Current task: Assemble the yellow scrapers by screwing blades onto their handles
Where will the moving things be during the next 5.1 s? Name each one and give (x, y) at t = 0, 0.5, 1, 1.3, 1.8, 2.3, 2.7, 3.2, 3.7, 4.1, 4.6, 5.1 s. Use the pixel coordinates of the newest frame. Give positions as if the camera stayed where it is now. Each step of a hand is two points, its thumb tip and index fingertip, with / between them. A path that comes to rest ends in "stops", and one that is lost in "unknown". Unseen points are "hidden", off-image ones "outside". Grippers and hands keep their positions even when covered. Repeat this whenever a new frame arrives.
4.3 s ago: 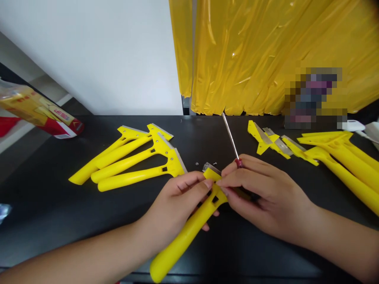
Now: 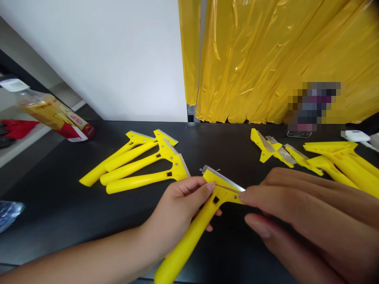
yellow scraper with blade: (201, 221) (203, 216) (205, 221) (206, 224) (208, 222) (208, 220) (208, 222) (211, 223) (216, 222) (211, 222) (213, 217) (210, 221)
red-handled screwdriver: (238, 191) (249, 187) (240, 181) (236, 179) (239, 178) (237, 176) (238, 178) (239, 177) (238, 174) (236, 178) (241, 173) (241, 178)
small silver screw: (214, 185) (214, 185) (218, 185) (221, 186) (225, 189) hidden hidden hidden (228, 188) (224, 192) (225, 184) (227, 184)
left hand: (217, 183)/(221, 193) (215, 181)/(219, 194) (221, 184)/(224, 199) (224, 189)/(227, 203) (222, 189)/(225, 197) (221, 189)/(223, 193) (225, 191)/(228, 194) (225, 194)/(226, 192) (223, 192)/(226, 189) (219, 187)/(222, 190) (225, 190)/(228, 189) (230, 197)/(232, 195)
right hand: (262, 216)/(237, 208) (271, 207)/(252, 198) unknown

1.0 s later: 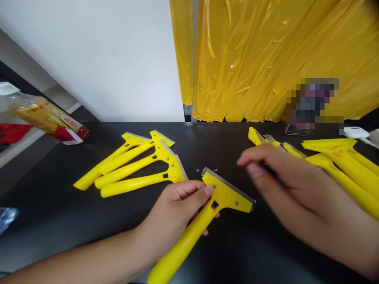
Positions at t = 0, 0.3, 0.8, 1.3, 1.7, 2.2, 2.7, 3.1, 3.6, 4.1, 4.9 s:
yellow scraper with blade: (200, 225) (201, 228) (203, 225) (202, 224) (203, 225) (206, 227) (211, 226) (206, 226) (207, 221) (204, 225) (229, 208)
red-handled screwdriver: (235, 183) (232, 180) (234, 180) (233, 177) (233, 180) (234, 178) (233, 176) (231, 180) (236, 175) (236, 180) (245, 189)
small silver screw: (214, 187) (216, 188) (221, 191) hidden hidden hidden (223, 190) (219, 194) (221, 186) (222, 186) (225, 185)
left hand: (216, 186)/(220, 201) (219, 191)/(223, 205) (217, 191)/(221, 199) (216, 191)/(219, 195) (220, 193)/(223, 196) (220, 197)/(222, 194) (218, 194)/(221, 191) (214, 190)/(217, 192) (220, 192)/(223, 191) (225, 199)/(227, 198) (214, 213)/(230, 203)

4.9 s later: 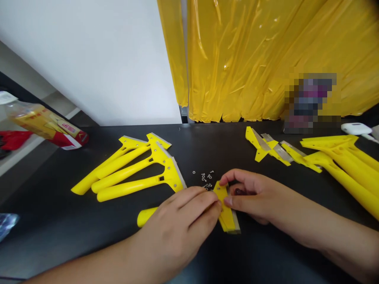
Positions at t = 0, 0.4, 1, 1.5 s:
yellow scraper with blade: (224, 211) (220, 196) stops
small silver screw: (220, 188) (219, 180) (217, 183) (219, 180)
left hand: (208, 217)/(224, 206) (208, 212)/(226, 213) (214, 219)/(229, 220) (208, 225)/(232, 223)
right hand: (218, 196)/(219, 191) (224, 197)/(227, 188) (223, 202)/(225, 195) (223, 198)/(227, 192)

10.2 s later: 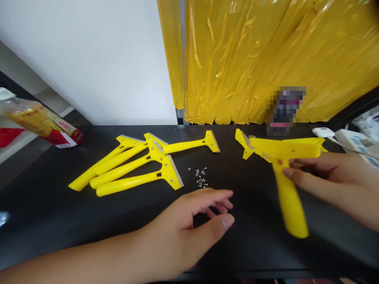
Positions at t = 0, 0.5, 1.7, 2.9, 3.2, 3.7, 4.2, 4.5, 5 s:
red-handled screwdriver: hidden hidden (259, 170) (234, 182) (234, 186) (239, 179) (243, 171) (232, 180) (231, 181)
yellow scraper handle: (285, 185) (191, 198) (195, 200) (205, 204) (203, 208) (196, 209) (194, 211) (191, 212) (191, 214)
steel scraper blade: (248, 140) (246, 137) (239, 176) (217, 187) (216, 189) (214, 188) (214, 187) (220, 199) (213, 179)
yellow blade clamp plate: (244, 144) (244, 144) (237, 185) hidden hidden (234, 192) (232, 181) (214, 187) (213, 190)
left hand: (233, 217)/(236, 196) (196, 168)/(213, 193) (203, 174)/(210, 198) (218, 188)/(217, 203) (219, 188)/(216, 205) (212, 187)/(212, 202) (212, 187)/(212, 207) (209, 180)/(214, 207) (210, 182)/(214, 201)
right hand: (281, 174)/(277, 174) (245, 141)/(250, 145) (250, 177)/(255, 183) (216, 189)/(220, 197) (214, 190)/(217, 201) (239, 196)/(234, 186) (224, 181)/(230, 184) (211, 191)/(226, 193) (211, 183)/(222, 192)

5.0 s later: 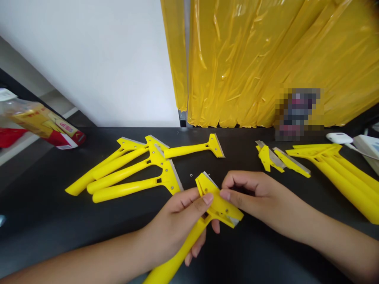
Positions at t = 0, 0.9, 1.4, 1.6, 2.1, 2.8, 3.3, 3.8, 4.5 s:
red-handled screwdriver: (238, 193) (236, 195) hidden hidden hidden hidden hidden hidden (245, 204)
yellow scraper handle: (193, 235) (189, 240) (184, 231) (177, 212) (177, 216) (190, 245) (186, 244) (182, 216) (196, 202)
steel scraper blade: (218, 189) (214, 185) (206, 177) (193, 161) (194, 163) (220, 193) (218, 189) (208, 178) (235, 218)
yellow blade clamp plate: (218, 202) (210, 197) (203, 187) (190, 169) (189, 171) (212, 202) (211, 198) (202, 188) (225, 219)
left hand: (214, 193)/(218, 214) (216, 201)/(214, 213) (208, 188)/(208, 205) (194, 171)/(196, 190) (197, 174)/(194, 189) (217, 205)/(216, 220) (215, 201)/(219, 202) (209, 202)/(217, 198) (203, 209)/(231, 195)
right hand: (216, 195)/(228, 204) (219, 205)/(225, 213) (225, 190)/(230, 191) (232, 176)/(224, 176) (222, 189)/(213, 189) (224, 209)/(231, 214) (224, 203)/(230, 208) (224, 213)/(230, 212) (227, 190)/(233, 204)

